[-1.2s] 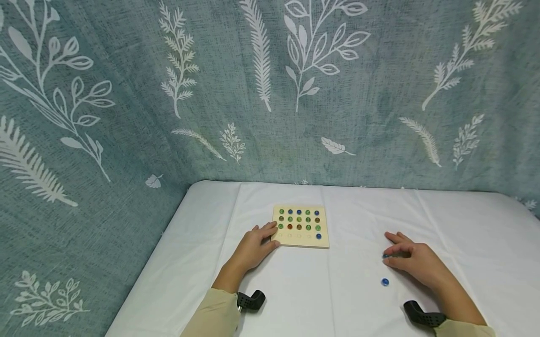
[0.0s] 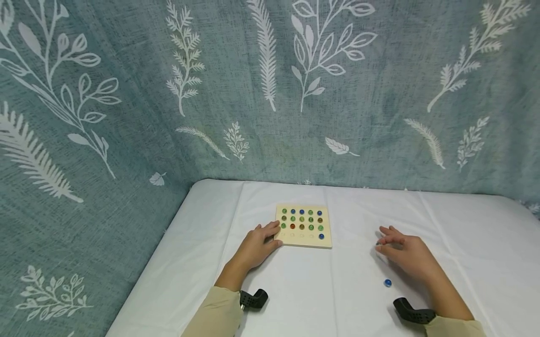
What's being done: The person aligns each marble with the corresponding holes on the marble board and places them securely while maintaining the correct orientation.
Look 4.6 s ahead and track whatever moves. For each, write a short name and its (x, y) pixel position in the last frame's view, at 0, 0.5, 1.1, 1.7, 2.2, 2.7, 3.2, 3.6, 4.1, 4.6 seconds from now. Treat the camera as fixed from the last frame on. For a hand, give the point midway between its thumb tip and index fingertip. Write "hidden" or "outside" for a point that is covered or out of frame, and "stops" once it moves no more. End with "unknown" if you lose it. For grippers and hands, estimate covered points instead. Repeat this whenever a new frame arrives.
dark blue-green glass marble: (377, 246) hidden hidden hidden hidden (283, 234) stops
right hand: (377, 244) (337, 226) (298, 229) (288, 234) (288, 235) (314, 224) (393, 233) (402, 248) (397, 255) (397, 257)

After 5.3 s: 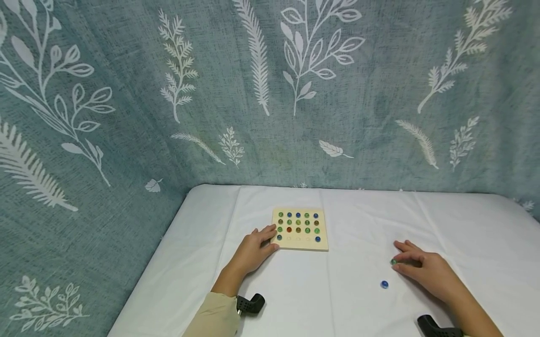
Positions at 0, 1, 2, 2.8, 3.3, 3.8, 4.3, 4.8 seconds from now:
green glass marble: (393, 262) (393, 261) (333, 231) (288, 238) stops
right hand: (393, 257) (392, 255) (335, 230) (292, 238) (292, 237) (294, 235) (330, 227) (387, 239)

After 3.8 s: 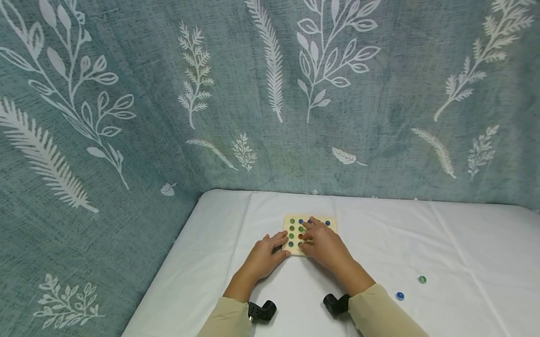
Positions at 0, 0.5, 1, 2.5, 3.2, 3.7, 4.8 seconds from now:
green glass marble: (422, 279) (422, 279) (422, 279) (422, 279) (421, 279) (420, 276) (318, 242)
right hand: (306, 242) (342, 234) (403, 248) (418, 272) (417, 274) (415, 272) (321, 240)

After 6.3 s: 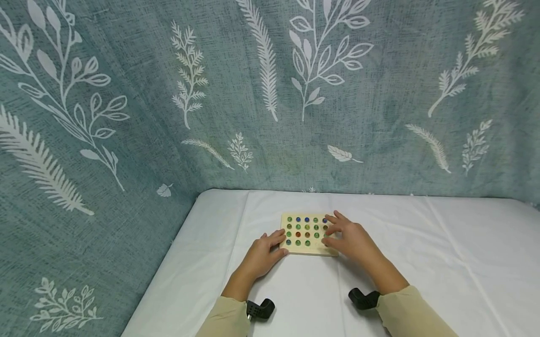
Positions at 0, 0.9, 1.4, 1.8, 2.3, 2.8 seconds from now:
blue glass marble: (397, 291) (397, 291) (397, 291) (397, 291) (388, 280) (322, 242)
right hand: (328, 236) (395, 276) (397, 285) (397, 287) (386, 275) (326, 241)

